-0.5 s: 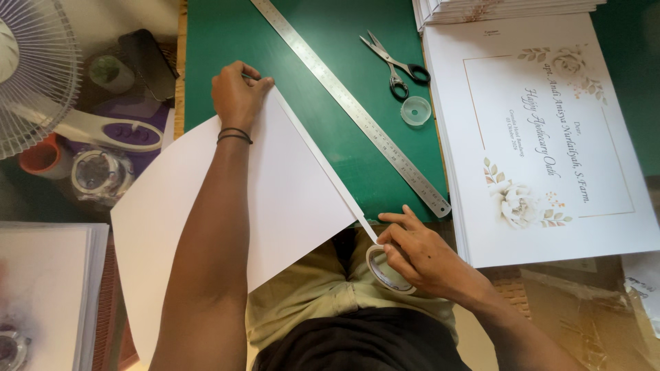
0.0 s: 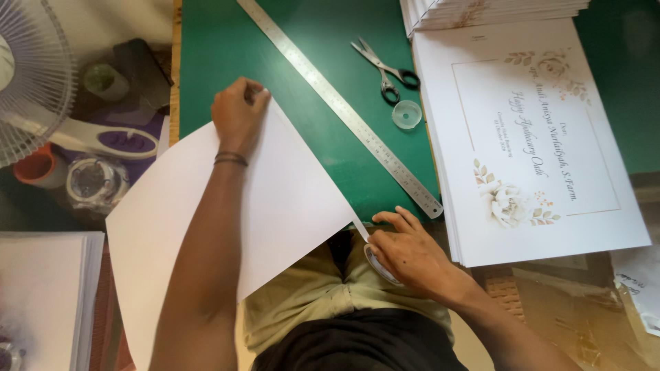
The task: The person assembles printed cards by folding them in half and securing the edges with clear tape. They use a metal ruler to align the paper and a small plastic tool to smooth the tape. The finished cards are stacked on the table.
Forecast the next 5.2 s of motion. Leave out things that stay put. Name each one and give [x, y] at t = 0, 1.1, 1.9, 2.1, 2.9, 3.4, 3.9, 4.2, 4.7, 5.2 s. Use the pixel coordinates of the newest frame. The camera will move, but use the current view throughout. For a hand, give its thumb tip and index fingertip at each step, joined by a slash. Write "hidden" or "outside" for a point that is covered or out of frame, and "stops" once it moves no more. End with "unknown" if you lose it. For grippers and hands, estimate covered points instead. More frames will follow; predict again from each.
white tape roll: [383, 265] [361, 240] [358, 221] [356, 218] [361, 210] [371, 276] [361, 223] [375, 222] [345, 243] [363, 248]
black-handled scissors: [386, 71] [383, 74] [383, 155] [391, 190] [390, 205] [366, 88] [359, 84] stops
large blank white paper sheet: [222, 214] [193, 227] [193, 227] [193, 227] [193, 227] [193, 227] [198, 228] [207, 232] [203, 230] [207, 223]
left hand: [268, 94]/[261, 92] [352, 220]/[356, 208] [342, 202]/[342, 200] [341, 198]/[340, 200] [341, 191]/[343, 202] [362, 260]/[349, 248] [346, 219]/[341, 201] [337, 228]/[345, 201] [318, 200]/[333, 205] [269, 120]/[276, 124]
right hand: [370, 249]/[374, 245] [395, 100]/[408, 80] [412, 162]/[385, 142] [419, 181]/[393, 172] [427, 196]/[404, 191] [377, 109]/[383, 88] [364, 247]/[369, 263] [354, 254]/[350, 242] [357, 265]/[345, 258] [358, 270]/[359, 232]

